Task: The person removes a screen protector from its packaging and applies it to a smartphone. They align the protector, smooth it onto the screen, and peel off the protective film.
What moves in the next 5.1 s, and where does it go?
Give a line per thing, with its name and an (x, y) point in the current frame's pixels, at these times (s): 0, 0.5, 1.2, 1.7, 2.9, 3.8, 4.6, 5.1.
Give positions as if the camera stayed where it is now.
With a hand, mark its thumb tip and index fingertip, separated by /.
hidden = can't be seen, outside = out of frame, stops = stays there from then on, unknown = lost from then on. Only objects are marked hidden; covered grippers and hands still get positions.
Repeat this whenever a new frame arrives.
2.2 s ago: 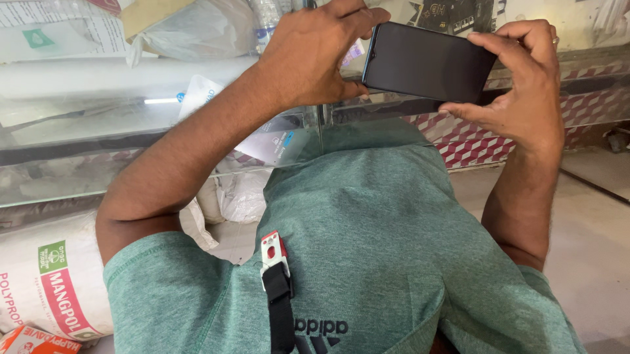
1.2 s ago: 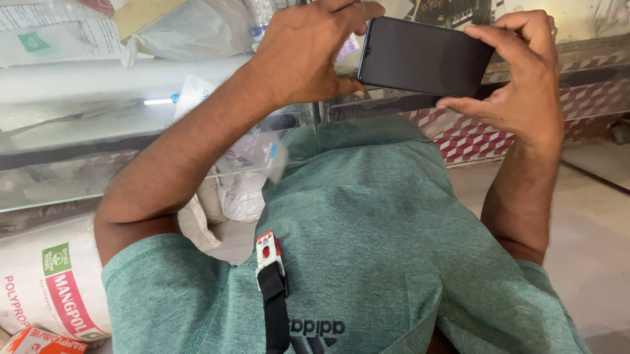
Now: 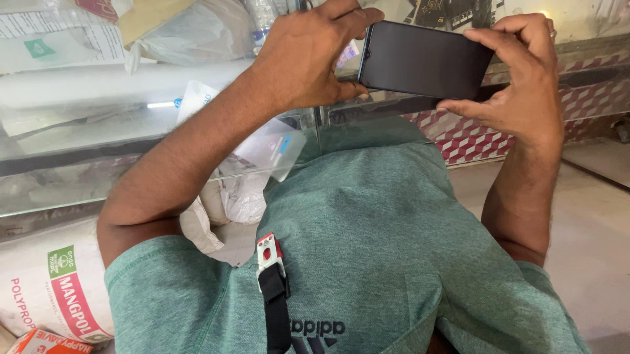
black-bordered matte screen protector: (427, 60) (429, 64) (426, 67) (427, 70) (430, 71) (434, 75) (431, 71) (431, 71)
left hand: (362, 93)/(375, 15) (363, 96)/(381, 21) (361, 100)/(383, 19) (362, 101)/(388, 23) (360, 100)/(382, 25) (360, 99)/(380, 24) stops
right hand: (442, 118)/(471, 39) (441, 119)/(471, 40) (449, 118)/(477, 43) (452, 120)/(477, 42) (463, 120)/(480, 57) (466, 121)/(488, 53) (463, 121)/(481, 50) (464, 120)/(480, 48)

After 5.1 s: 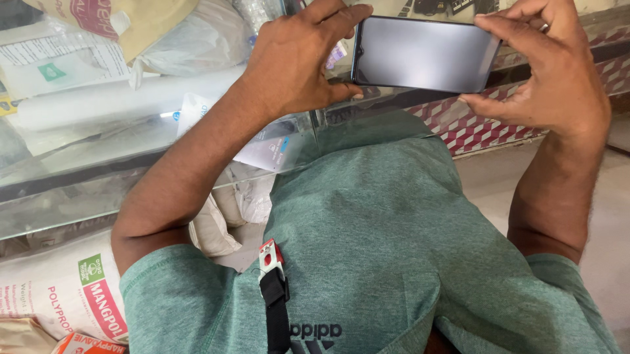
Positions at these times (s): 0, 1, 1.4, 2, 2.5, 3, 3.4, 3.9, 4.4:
blue-edged smartphone: (422, 55) (422, 55) (422, 55) (422, 55) (422, 55) (422, 55) (422, 55) (431, 44) outside
black-bordered matte screen protector: (426, 54) (422, 55) (420, 56) (420, 56) (420, 55) (417, 50) (418, 47) (425, 42) outside
small purple and white wipe: (336, 54) (335, 53) (332, 56) (328, 55) (331, 55) (329, 51) (330, 47) (340, 39) hidden
left hand: (358, 93)/(365, 7) (357, 92)/(368, 9) (356, 92)/(367, 10) (354, 94)/(368, 11) (357, 90)/(370, 12) (354, 91)/(367, 8) (356, 88)/outside (371, 74)/outside outside
right hand: (469, 102)/(480, 24) (461, 107)/(477, 26) (458, 109)/(475, 26) (461, 114)/(493, 11) (382, 140)/(393, 73) (409, 128)/(427, 53) (448, 100)/(498, 41) (424, 82)/outside (374, 75)/outside

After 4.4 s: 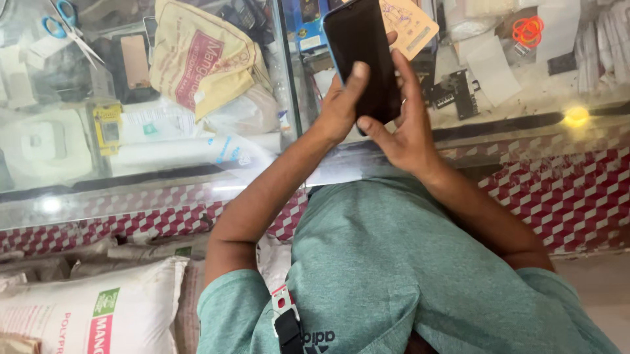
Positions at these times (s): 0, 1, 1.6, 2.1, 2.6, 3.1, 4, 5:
blue-edged smartphone: (363, 61) (379, 88) (388, 97) (347, 70) (338, 68) (335, 62) (335, 66) (365, 71)
black-bordered matte screen protector: (363, 61) (383, 89) (390, 100) (351, 72) (342, 70) (338, 65) (340, 69) (357, 81)
left hand: (359, 75)/(385, 52) (336, 69)/(404, 74) (389, 98)/(409, 88) (348, 69)/(372, 45) (292, 67)/(358, 37) (287, 67)/(342, 28) (300, 81)/(353, 36) (339, 107)/(369, 46)
right hand: (363, 123)/(400, 58) (381, 189)/(359, 115) (414, 62)/(424, 34) (373, 133)/(405, 69) (389, 111)/(394, 94) (380, 113)/(395, 86) (394, 99)/(398, 89) (400, 99)/(398, 90)

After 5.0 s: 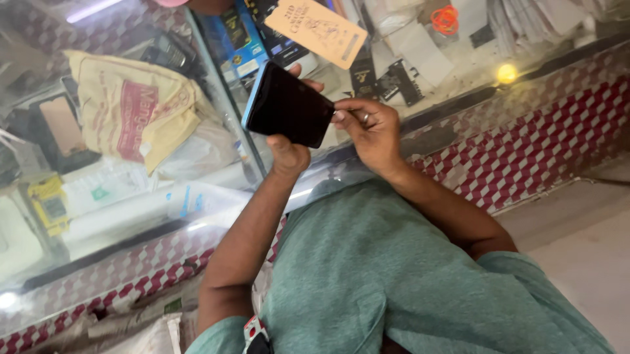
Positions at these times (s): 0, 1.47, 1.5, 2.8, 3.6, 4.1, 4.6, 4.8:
blue-edged smartphone: (289, 107) (296, 115) (297, 115) (296, 112) (283, 99) (286, 90) stops
black-bordered matte screen protector: (291, 107) (293, 118) (292, 117) (294, 114) (288, 103) (288, 89) stops
left hand: (274, 146)/(293, 71) (280, 151)/(297, 77) (281, 151)/(297, 77) (277, 147)/(297, 82) (257, 125)/(288, 66) (235, 97)/(296, 56) (233, 94)/(290, 58) (233, 94)/(290, 58)
right hand: (340, 113)/(336, 104) (335, 114)/(333, 111) (335, 115)/(333, 112) (330, 129)/(340, 123) (338, 131)/(341, 124) (341, 121)/(342, 110) (339, 117)/(339, 108) (337, 118)/(338, 107)

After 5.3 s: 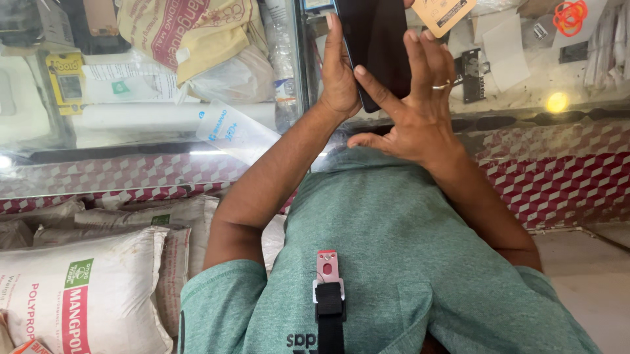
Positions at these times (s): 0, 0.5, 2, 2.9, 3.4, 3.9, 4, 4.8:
blue-edged smartphone: (379, 44) (359, 37) (357, 31) (369, 33) (364, 25) (367, 23) (372, 27) (399, 56)
black-bordered matte screen protector: (379, 44) (359, 37) (356, 32) (367, 34) (363, 26) (368, 23) (374, 27) (403, 56)
left hand: (326, 18)/(390, 6) (303, 14)/(373, 8) (305, 32)/(381, 12) (325, 51)/outside (313, 35)/outside (317, 32)/outside (321, 27)/outside (359, 40)/(428, 32)
right hand: (350, 144)/(358, 72) (352, 161)/(352, 96) (414, 72)/(412, 64) (415, 67)/(410, 65) (415, 69)/(414, 64) (414, 69)/(416, 62) (425, 59)/(430, 50) outside

